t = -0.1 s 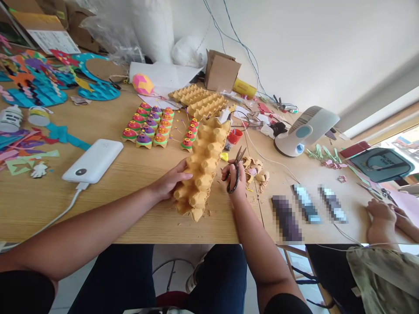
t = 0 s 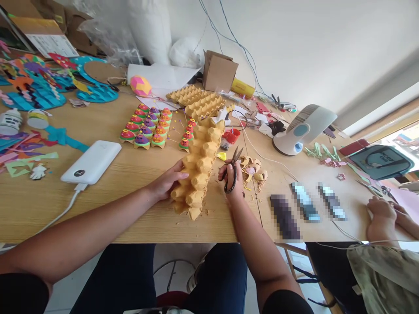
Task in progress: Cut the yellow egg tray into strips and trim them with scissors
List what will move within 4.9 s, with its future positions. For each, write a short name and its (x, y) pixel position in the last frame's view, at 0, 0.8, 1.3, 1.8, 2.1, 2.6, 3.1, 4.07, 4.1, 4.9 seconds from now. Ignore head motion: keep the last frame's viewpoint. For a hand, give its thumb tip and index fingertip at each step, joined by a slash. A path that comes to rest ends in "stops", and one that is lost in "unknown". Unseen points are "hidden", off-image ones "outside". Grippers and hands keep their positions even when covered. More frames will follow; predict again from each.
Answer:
yellow egg tray strip: (200, 167) (197, 139) (200, 136) (199, 135) (197, 132) (179, 115) (179, 113) (183, 115) stops
black-handled scissors: (232, 169) (221, 174) (228, 173) (228, 173) (228, 172) (213, 178) stops
left hand: (191, 175)/(196, 161) (197, 165)/(190, 146) (200, 169)/(198, 153) (202, 173)/(202, 158) (200, 169)/(201, 159) (192, 158)/(187, 153) (190, 156)/(184, 150) (194, 159)/(188, 153) stops
right hand: (226, 162)/(225, 163) (206, 175)/(215, 167) (216, 171)/(219, 165) (218, 171)/(221, 165) (216, 169)/(219, 164) (203, 176)/(206, 172) (200, 179)/(203, 177) (201, 178)/(204, 179) stops

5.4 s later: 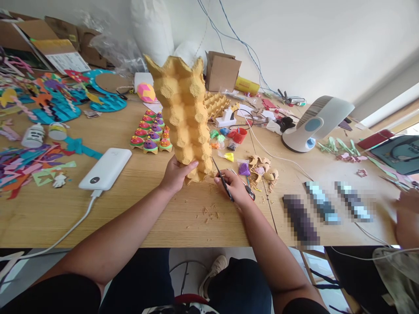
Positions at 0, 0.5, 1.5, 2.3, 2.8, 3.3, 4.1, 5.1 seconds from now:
yellow egg tray strip: (185, 117) (183, 116) (190, 122) (190, 121) (191, 122) (191, 122) (191, 124) (191, 126)

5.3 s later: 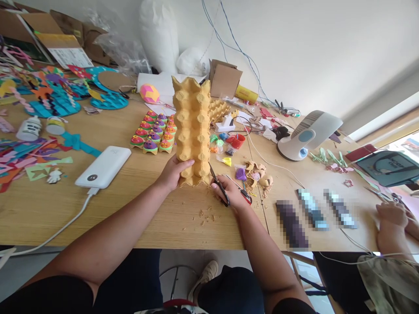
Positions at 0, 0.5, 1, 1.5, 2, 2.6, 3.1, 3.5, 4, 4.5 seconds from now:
yellow egg tray strip: (193, 130) (197, 137) (194, 138) (192, 133) (197, 138) (200, 145) (204, 155) (200, 144) (197, 140) (200, 140)
black-handled scissors: (217, 183) (220, 188) (219, 189) (220, 185) (220, 185) (221, 187) (223, 190) (221, 187) (219, 185) (223, 185)
left hand: (197, 161)/(196, 151) (198, 163)/(200, 156) (194, 160)/(199, 152) (193, 159)/(196, 149) (197, 162)/(200, 153) (196, 162)/(202, 159) (198, 161)/(206, 167) (194, 161)/(199, 159) (192, 160)/(196, 152) (194, 163)/(199, 152)

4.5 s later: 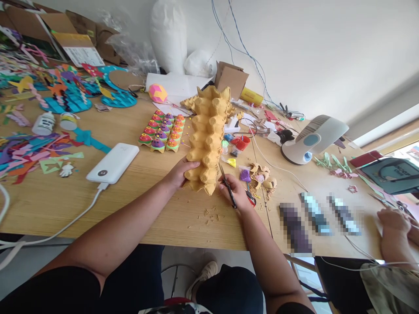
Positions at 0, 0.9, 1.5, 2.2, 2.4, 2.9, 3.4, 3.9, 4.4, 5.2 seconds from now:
yellow egg tray strip: (208, 140) (206, 136) (206, 136) (207, 140) (207, 142) (218, 158) (217, 159) (217, 158) (216, 155) (219, 162)
left hand: (202, 162)/(206, 152) (204, 163)/(203, 150) (203, 163)/(203, 151) (202, 162)/(204, 151) (203, 163)/(205, 153) (214, 174)/(214, 168) (215, 174)/(215, 169) (215, 174)/(214, 168) (212, 170)/(215, 164) (212, 173)/(216, 169)
right hand: (214, 186)/(219, 183) (216, 182)/(221, 182) (216, 183)/(220, 183) (217, 181)/(222, 183) (216, 180)/(223, 182) (218, 179)/(223, 179) (220, 182)/(222, 181) (223, 182)/(223, 180) (218, 180)/(223, 182) (218, 182)/(226, 183)

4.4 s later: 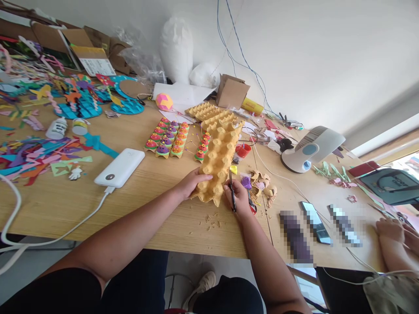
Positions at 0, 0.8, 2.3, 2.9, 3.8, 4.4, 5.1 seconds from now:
yellow egg tray strip: (218, 162) (221, 169) (207, 152) (207, 147) (205, 144) (207, 147) (206, 148)
left hand: (215, 177)/(217, 171) (214, 180)/(218, 176) (202, 165)/(206, 165) (204, 168)/(206, 159) stops
right hand: (220, 187)/(225, 189) (220, 188)/(227, 190) (217, 188)/(222, 189) (215, 192)/(220, 195) stops

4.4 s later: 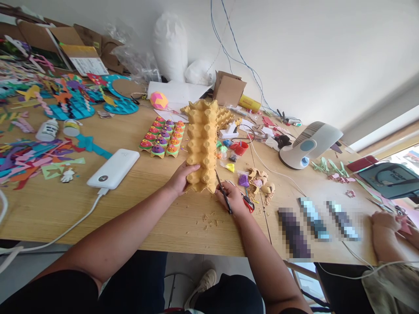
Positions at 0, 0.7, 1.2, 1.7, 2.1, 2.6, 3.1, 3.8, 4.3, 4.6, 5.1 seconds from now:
yellow egg tray strip: (202, 146) (201, 146) (199, 146) (200, 148) (208, 153) (214, 159) (212, 159) (212, 159) (210, 154) (208, 152) (208, 152)
black-handled scissors: (223, 192) (222, 191) (221, 191) (222, 192) (225, 195) (228, 200) (229, 196) (229, 194) (228, 190) (229, 190) (224, 191)
left hand: (202, 166)/(203, 155) (201, 164)/(202, 156) (198, 163)/(200, 158) (197, 163)/(202, 164) (207, 173)/(209, 170) (213, 181)/(217, 178) (213, 181)/(217, 178) (214, 180)/(217, 178) (211, 175)/(213, 169) (206, 171)/(210, 162) (206, 171)/(209, 161)
right hand: (209, 192)/(217, 193) (209, 191)/(217, 193) (208, 191)/(216, 195) (209, 193)/(215, 193) (211, 193)/(212, 187) (210, 195)/(213, 183) (214, 189)/(217, 186) (215, 188)/(218, 186) (217, 187)/(220, 189) (215, 187)/(221, 187) (216, 188)/(218, 186)

